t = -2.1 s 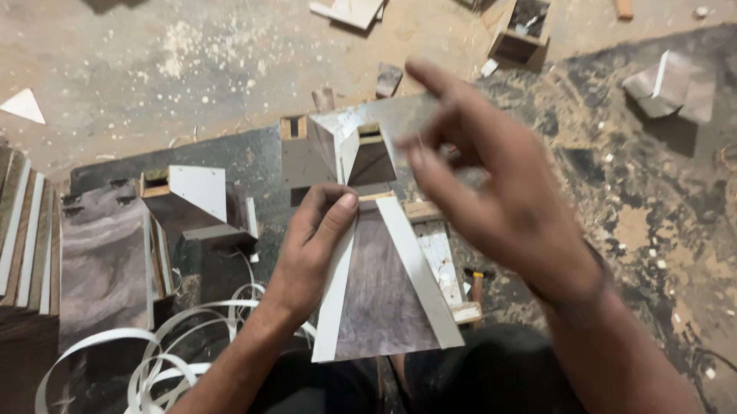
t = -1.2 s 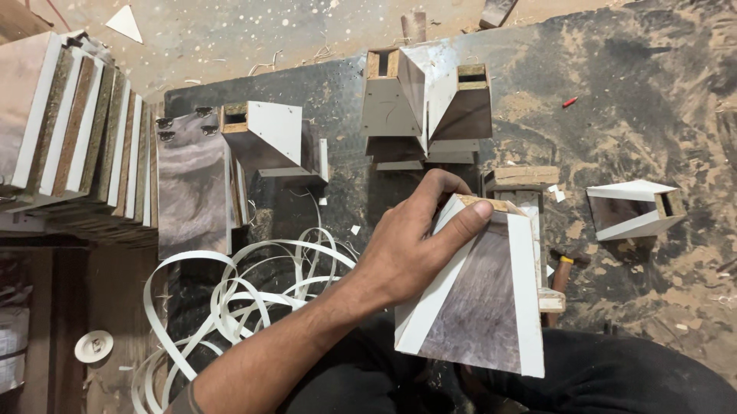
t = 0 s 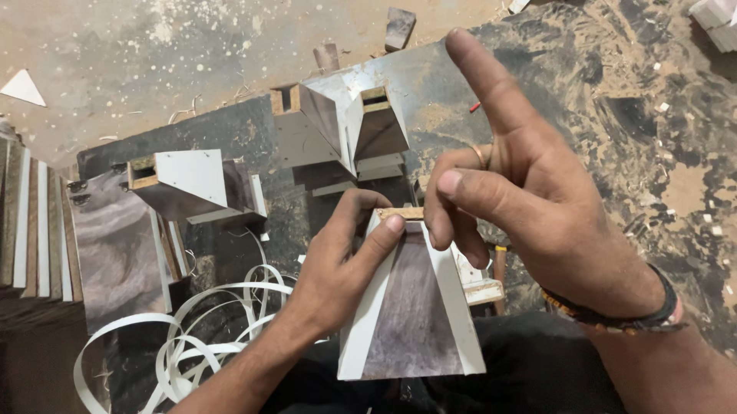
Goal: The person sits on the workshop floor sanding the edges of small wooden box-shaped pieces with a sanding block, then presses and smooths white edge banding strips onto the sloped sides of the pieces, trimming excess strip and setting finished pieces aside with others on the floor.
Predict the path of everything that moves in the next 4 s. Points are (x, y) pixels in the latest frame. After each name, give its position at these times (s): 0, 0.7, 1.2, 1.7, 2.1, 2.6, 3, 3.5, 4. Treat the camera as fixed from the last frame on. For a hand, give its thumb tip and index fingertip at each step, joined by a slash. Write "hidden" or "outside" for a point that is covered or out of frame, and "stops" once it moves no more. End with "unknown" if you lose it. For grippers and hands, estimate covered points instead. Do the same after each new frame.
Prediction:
tapered wooden box with white edge banding: (412, 299) (409, 284) (396, 273) (394, 275) (389, 274) (384, 272) (387, 271) (384, 269) (395, 260)
left hand: (394, 220)/(385, 211) (365, 214)/(365, 195) (369, 215)/(356, 189) (364, 213)/(353, 190) (353, 204)/(353, 194) (346, 197)/(350, 191) (352, 200)/(359, 195) (340, 197)/(353, 194) (351, 191)/(360, 188)
right hand: (454, 175)/(456, 38) (446, 225)/(449, 229) (444, 229)/(434, 215) (452, 245)/(439, 227) (446, 265)/(436, 246) (446, 305)/(447, 272) (443, 304)/(436, 258) (442, 298)/(408, 181) (435, 254)/(410, 172)

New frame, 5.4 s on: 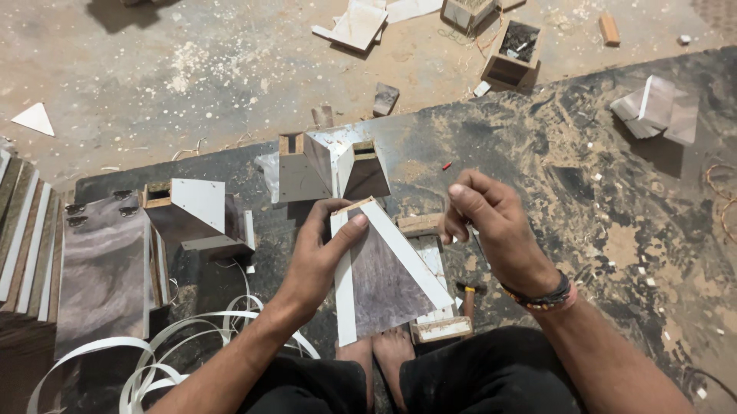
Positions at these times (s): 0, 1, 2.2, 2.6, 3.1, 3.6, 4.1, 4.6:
tapered wooden box with white edge banding: (382, 274) (383, 274) (404, 330) (422, 324) (423, 296) (463, 342) stops
flat dark sanding block: hidden hidden hidden (654, 49) (534, 276) (554, 385) (561, 413) (537, 380)
left hand: (358, 224)/(354, 213) (359, 226)/(353, 215) (410, 280)/(391, 252) (426, 279)/(413, 249) (402, 241)/(398, 206) (458, 294)/(457, 254) (459, 320)/(461, 255) (459, 328)/(470, 262)
right hand: (458, 190)/(458, 213) (463, 190)/(460, 212) (678, 94)/(671, 90) (692, 9)/outside (530, 263)/(522, 206) outside/(544, 339) (559, 408)/(550, 361) (532, 376)/(521, 336)

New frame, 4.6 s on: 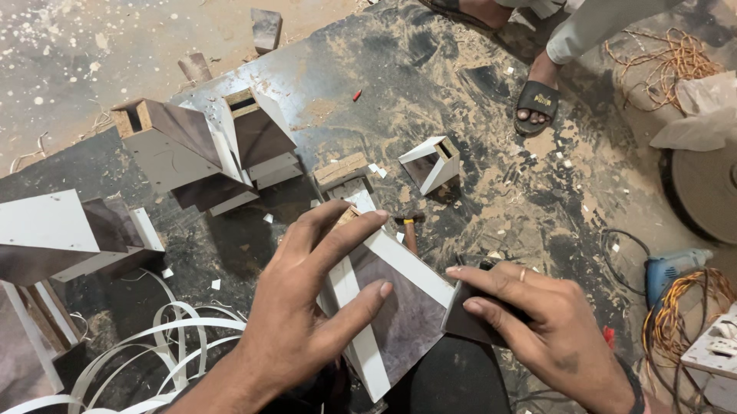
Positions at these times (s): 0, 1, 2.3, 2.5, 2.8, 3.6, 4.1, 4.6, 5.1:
tapered wooden box with white edge banding: (386, 305) (394, 304) (398, 303) (395, 306) (395, 301) (400, 299) (398, 302) (406, 303) (410, 307)
flat dark sanding block: (474, 308) (449, 282) (456, 230) (480, 262) (496, 293) (480, 317) (457, 303) (461, 295) (441, 264)
left hand: (381, 292)/(376, 216) (390, 288)/(386, 217) (388, 286)/(358, 197) (379, 291)/(361, 213) (378, 295)/(366, 217) (384, 297)/(378, 221) (390, 298)/(387, 220) (397, 294)/(394, 215) (405, 288)/(402, 213)
right hand: (469, 306)/(453, 269) (442, 267)/(419, 240) (450, 206)/(431, 189) (477, 237)/(458, 218) (486, 261)/(473, 255) (473, 305)/(467, 283) (447, 289)/(439, 262) (450, 278)/(439, 256) (429, 244)/(417, 219)

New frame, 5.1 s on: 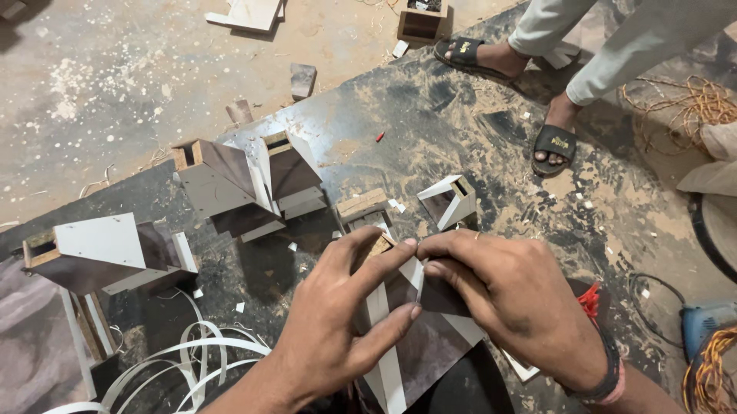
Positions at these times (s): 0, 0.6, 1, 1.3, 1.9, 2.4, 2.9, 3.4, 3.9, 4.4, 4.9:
tapered wooden box with white edge banding: (415, 328) (421, 329) (421, 333) (417, 315) (389, 328) (355, 323) (330, 287) (342, 280) (377, 254) (385, 266) (378, 257)
flat dark sanding block: (444, 290) (447, 292) (450, 281) (471, 283) (479, 311) (448, 345) (449, 365) hidden hidden hidden hidden
left hand: (410, 311)/(409, 241) (414, 319)/(407, 242) (411, 316)/(392, 226) (408, 325)/(374, 211) (368, 328)/(360, 239) (331, 256)/(330, 239) (272, 212)/(318, 215) (273, 209)/(333, 224) (305, 217)/(336, 216) (306, 211)/(347, 220) (363, 248)/(328, 195)
right hand: (434, 270)/(423, 247) (435, 276)/(428, 251) (444, 253)/(433, 238) (467, 261)/(456, 246) (466, 280)/(454, 294) (442, 320)/(436, 331) (453, 352)/(457, 350) (437, 284)/(426, 280) (420, 257)/(412, 247) (444, 277)/(435, 260) (401, 334)/(422, 215)

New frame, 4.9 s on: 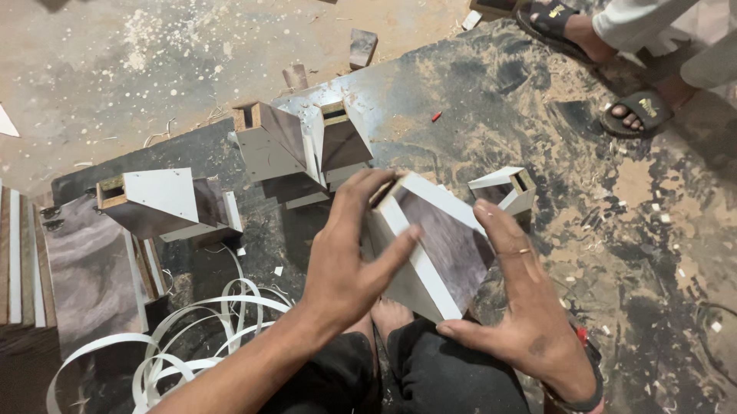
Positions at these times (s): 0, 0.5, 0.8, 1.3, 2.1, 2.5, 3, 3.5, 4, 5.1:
tapered wooden box with white edge banding: (428, 247) (431, 258) (434, 260) (525, 186) (516, 185) stops
long coiled white edge banding strip: (179, 351) (179, 351) (179, 351) (179, 351) (179, 351) (151, 407) (156, 405) (170, 409) (156, 409) (159, 344)
tapered wooden box with gray and white sides: (341, 137) (341, 137) (341, 137) (341, 137) (341, 137) (341, 137) (341, 137) (341, 137) (341, 137) (374, 156)
left hand: (418, 237)/(386, 175) (413, 253)/(405, 183) (412, 259)/(403, 189) (406, 278)/(404, 224) (304, 276)/(299, 266) (252, 299)/(253, 280) (235, 293)/(230, 299) (264, 340)/(255, 335) (319, 314)/(321, 308) (336, 334)/(331, 313)
right hand: (442, 330)/(483, 209) (477, 315)/(475, 217) (478, 307)/(468, 214) (526, 213)/(527, 191) (481, 235)/(492, 222) (422, 270)/(421, 263) (419, 285)/(417, 277) (416, 285)/(415, 276) (420, 286)/(419, 276) (403, 171)/(418, 136)

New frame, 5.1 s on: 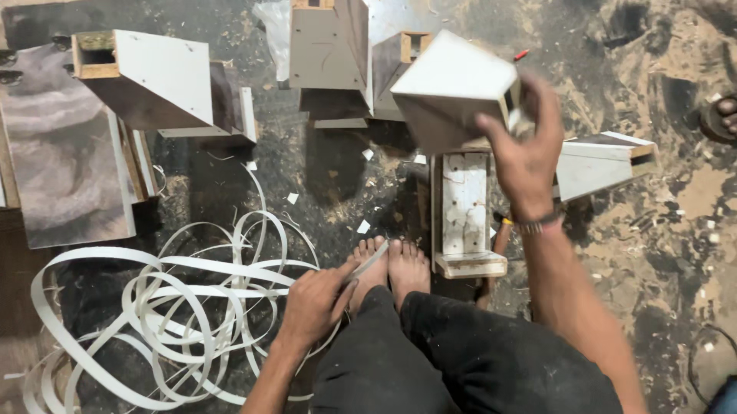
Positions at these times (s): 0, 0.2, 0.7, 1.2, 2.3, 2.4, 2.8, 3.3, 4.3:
long coiled white edge banding strip: (179, 316) (200, 336) (249, 375) (235, 289) (232, 277) (211, 283) (254, 253) (279, 240) (287, 239)
tapered wooden box with gray and white sides: (455, 92) (434, 191) (413, 197) (419, 195) (418, 201) (418, 201) (418, 203) stops
left hand: (353, 285)/(352, 263) (356, 287)/(362, 265) (358, 233)/(364, 209) (405, 221)/(416, 201) (317, 211)/(332, 186) (387, 208)/(404, 190) (411, 195)/(412, 177) (405, 188)/(408, 176) (418, 189)/(422, 179)
right hand: (480, 121)/(517, 80) (457, 195)/(463, 184) (440, 201)/(452, 191) (436, 216)/(438, 200) (462, 199)/(461, 193) (458, 195)/(455, 192) (455, 189)/(454, 185) (453, 188)/(454, 184) (462, 195)/(468, 180)

